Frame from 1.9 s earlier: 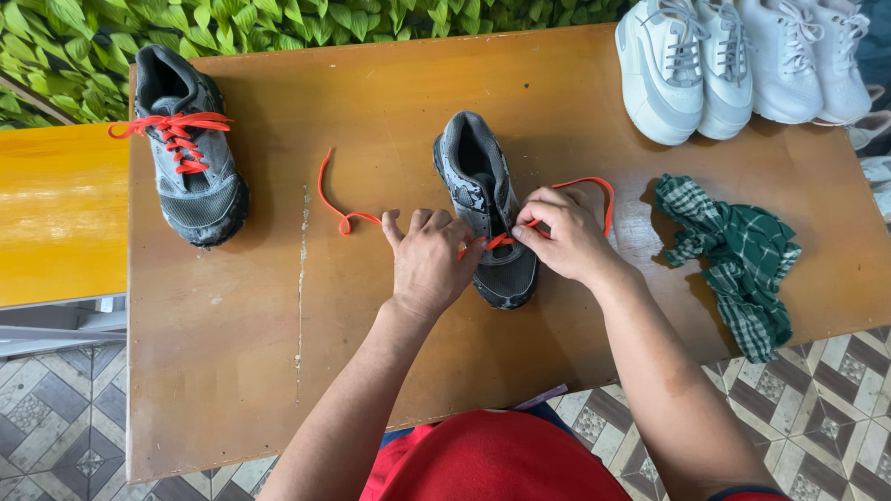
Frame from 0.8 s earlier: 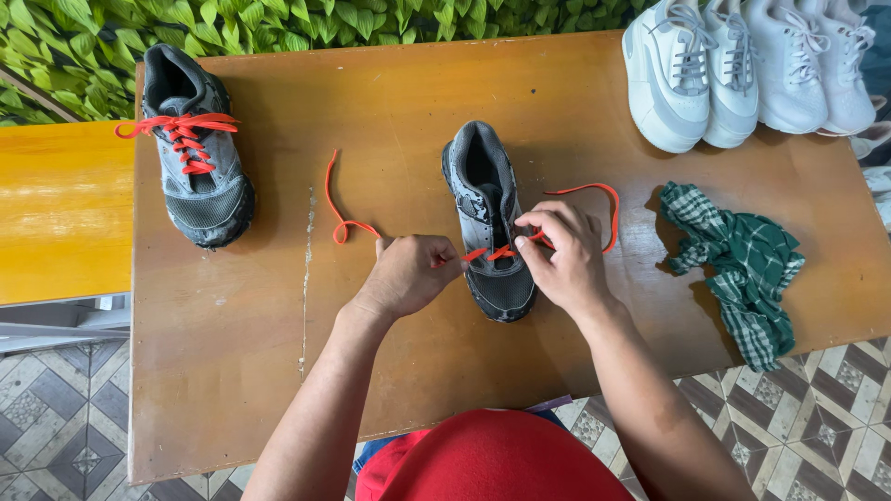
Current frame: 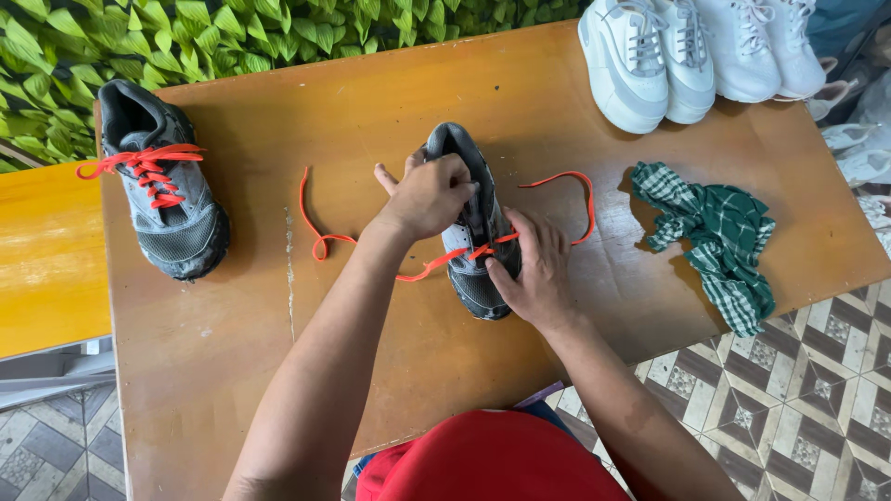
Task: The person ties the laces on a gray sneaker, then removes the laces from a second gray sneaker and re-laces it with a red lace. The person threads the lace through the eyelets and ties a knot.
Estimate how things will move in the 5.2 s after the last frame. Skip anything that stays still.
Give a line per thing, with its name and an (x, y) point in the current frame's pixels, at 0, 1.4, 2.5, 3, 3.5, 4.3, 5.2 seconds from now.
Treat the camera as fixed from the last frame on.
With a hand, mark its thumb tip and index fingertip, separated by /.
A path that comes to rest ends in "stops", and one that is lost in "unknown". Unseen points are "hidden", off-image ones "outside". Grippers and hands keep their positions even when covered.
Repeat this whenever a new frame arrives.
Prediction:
red shoelace: (480, 250) (464, 255) (429, 275) (480, 256) (480, 256) (508, 228) (430, 255)
left hand: (469, 194)/(465, 193) (427, 271)/(418, 283) (341, 323)/(333, 299) (461, 275)/(461, 262) (528, 300)/(525, 292) (507, 240)/(509, 224) (318, 222)/(297, 213)
right hand: (489, 260)/(510, 209) (482, 254)/(482, 239) (386, 299)/(377, 280) (533, 235)/(522, 245) (549, 193)/(528, 189) (525, 226)/(514, 216) (488, 247)/(489, 244)

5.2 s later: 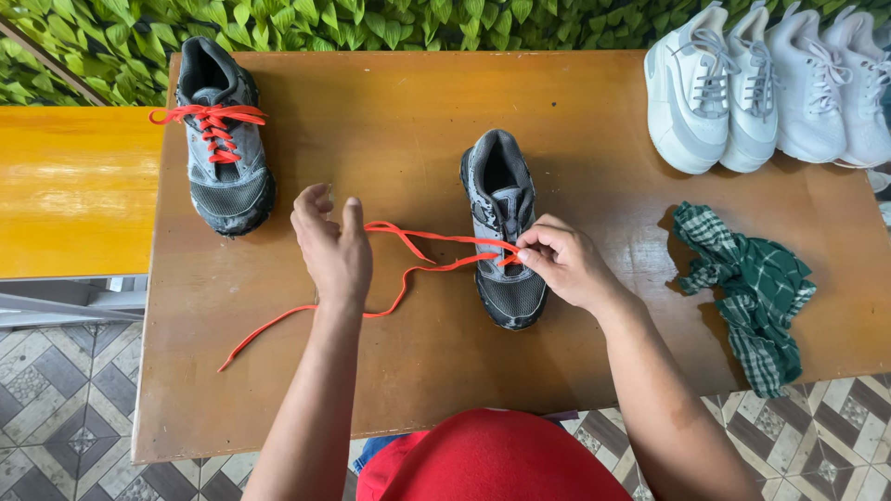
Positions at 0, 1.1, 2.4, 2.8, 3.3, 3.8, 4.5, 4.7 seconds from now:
red shoelace: (459, 250) (498, 261) (490, 260) (507, 265) (507, 260) (494, 262) (502, 261) (502, 257)
left hand: (357, 199)/(339, 187) (492, 270)/(487, 267) (520, 273)/(510, 267) (501, 277)/(497, 266) (499, 259)/(498, 255) (466, 274)/(464, 269) (486, 270)/(488, 260) (470, 263)/(466, 258)
right hand: (517, 254)/(519, 251) (507, 266)/(509, 268) (526, 272)/(528, 275) (530, 268)/(529, 271) (523, 261)/(518, 259) (528, 258)/(525, 259) (517, 258)/(521, 260) (548, 249)/(550, 253)

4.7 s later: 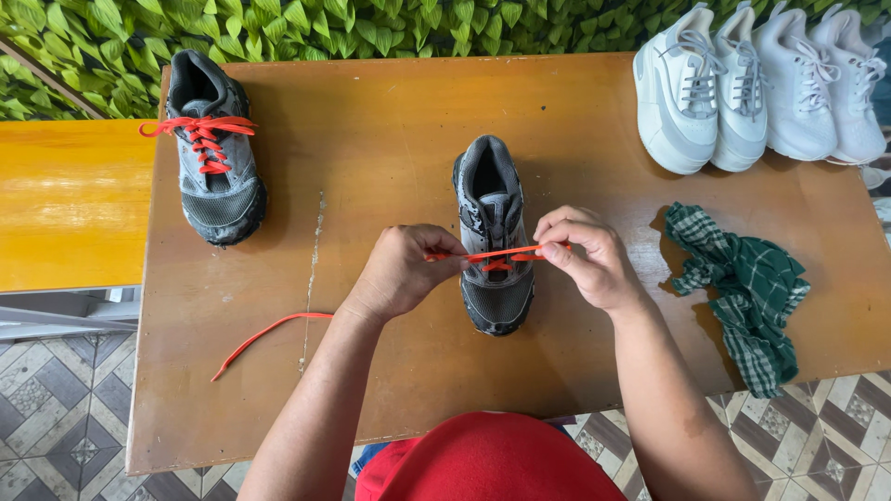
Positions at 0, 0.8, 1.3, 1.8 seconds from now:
red shoelace: (497, 256) (501, 249) (524, 258) (501, 254)
left hand: (465, 263)/(462, 258) (465, 251)/(472, 235) (517, 269)/(517, 263) (461, 268)/(453, 262)
right hand: (542, 247)/(545, 251) (586, 235)/(580, 241) (570, 253)/(571, 262) (588, 237)/(587, 243)

